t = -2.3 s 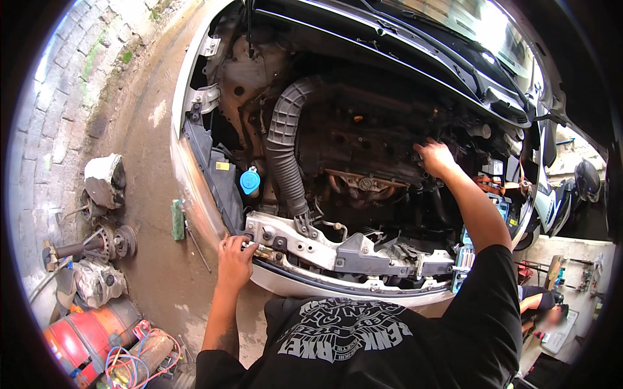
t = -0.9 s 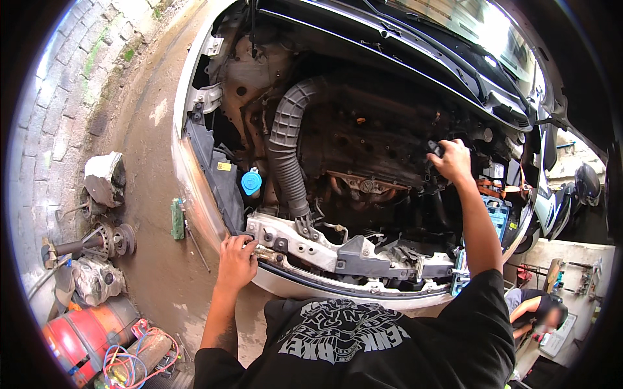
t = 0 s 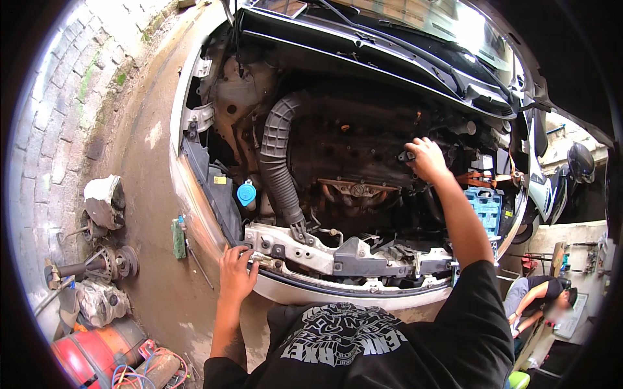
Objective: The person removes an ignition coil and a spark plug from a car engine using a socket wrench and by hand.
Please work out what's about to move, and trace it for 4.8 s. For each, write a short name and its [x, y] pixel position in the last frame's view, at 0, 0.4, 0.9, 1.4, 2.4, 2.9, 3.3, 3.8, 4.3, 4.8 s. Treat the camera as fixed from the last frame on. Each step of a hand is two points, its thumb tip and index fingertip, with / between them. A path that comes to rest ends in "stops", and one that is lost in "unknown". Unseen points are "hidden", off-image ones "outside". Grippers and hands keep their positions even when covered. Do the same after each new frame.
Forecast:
black ignition coil: [407, 157] [411, 155] [412, 160] [407, 161] [426, 151] [347, 263] [413, 274] [334, 278] [293, 258] [309, 256]
long chrome socket wrench: hidden hidden hidden hidden hidden [481, 260] [481, 260] [481, 260] [476, 262] [447, 194]
left hand: [256, 264]/[253, 252] [255, 264]/[251, 253] [254, 259]/[250, 248] [258, 259]/[254, 249] [264, 256]/[261, 245] [329, 273]/[326, 256] [314, 270]/[312, 252] [335, 289]/[330, 275] [300, 269]/[291, 261] [312, 266]/[304, 253]
right hand: [412, 163]/[408, 149] [418, 164]/[404, 151] [411, 170]/[413, 153] [401, 168]/[410, 159] [432, 159]/[440, 146] [362, 267]/[360, 257] [425, 281]/[419, 280] [451, 257]/[451, 262] [474, 257]/[467, 265] [453, 213]/[454, 211]

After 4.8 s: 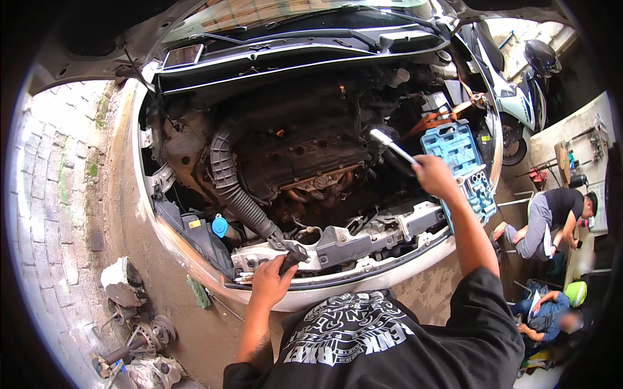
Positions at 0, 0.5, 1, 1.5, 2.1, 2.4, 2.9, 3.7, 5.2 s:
black ignition coil: [291, 260] [264, 275] [265, 264] [267, 264] stops
long chrome socket wrench: [397, 150] [371, 110] [351, 123] [353, 123] [351, 119] [350, 124] stops
left hand: [296, 267]/[287, 259] [270, 279]/[261, 275] [271, 270]/[262, 267] stops
right hand: [418, 165]/[420, 162] [353, 132]/[357, 131] [358, 128]/[361, 124] [357, 125]/[362, 122] [358, 125]/[364, 121] [358, 124]/[362, 121] [359, 124]/[368, 124] [364, 127]/[363, 125] [361, 130]/[361, 122]

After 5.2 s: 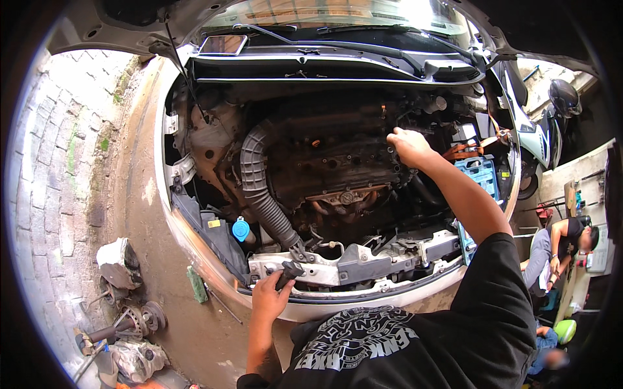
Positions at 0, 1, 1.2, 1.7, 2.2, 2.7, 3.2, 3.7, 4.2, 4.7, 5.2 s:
long chrome socket wrench: [390, 148] [389, 150] [392, 146] [388, 150] [393, 150] [391, 147] [387, 150] [396, 145] [506, 157] [487, 236] [478, 228]
left hand: [293, 282]/[281, 273] [293, 282]/[282, 274] [293, 282]/[282, 274] [294, 283]/[282, 275] [294, 282]/[284, 274] [293, 282]/[283, 274] [294, 283]/[283, 274] [293, 284]/[282, 275] [298, 282]/[289, 273] stops
right hand: [394, 152]/[394, 145] [391, 148]/[400, 147] [389, 146]/[395, 143] [393, 150]/[398, 144] [392, 150]/[397, 147] [393, 149]/[395, 144] [387, 148]/[399, 146] [393, 143]/[400, 140] [536, 189]/[530, 186] [485, 261]/[485, 260] [473, 253]/[480, 254]

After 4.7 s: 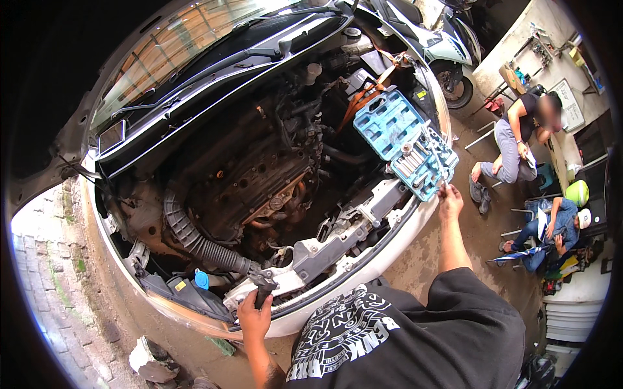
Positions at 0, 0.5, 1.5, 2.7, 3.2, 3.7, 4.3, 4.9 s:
black ignition coil: [263, 292] [262, 296] [284, 259] [280, 142] [283, 142] [285, 145] [287, 146] [293, 167]
long chrome socket wrench: [436, 160] [422, 158] stops
left hand: [271, 298]/[260, 293] [270, 300]/[261, 296] [295, 281]/[270, 265] unknown
right hand: [447, 185]/[447, 183] [429, 184]/[438, 181] [298, 255]/[286, 240] [286, 151]/[285, 148] [282, 155]/[285, 142] [290, 154]/[290, 145] [290, 155]/[286, 145] [311, 166]/[311, 151]

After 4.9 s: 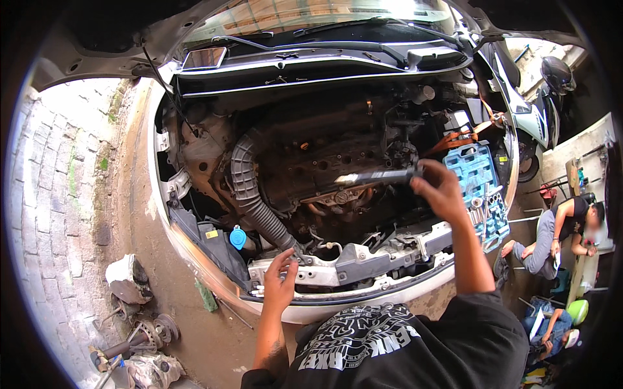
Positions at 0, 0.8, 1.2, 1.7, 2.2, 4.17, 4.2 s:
black ignition coil: [391, 176] [400, 258] [492, 212] [496, 219] [483, 216] hidden hidden
spark plug: [346, 179] [224, 293] [277, 301] [280, 302] hidden hidden hidden
left hand: [295, 264]/[291, 251] [213, 284]/[226, 278] [279, 307]/[275, 296] [282, 308]/[279, 298] [276, 296]/[275, 287] unknown
right hand: [409, 183]/[412, 169] [417, 268]/[418, 256] [501, 229]/[498, 225] [505, 229]/[502, 228] [494, 218]/[491, 221] unknown

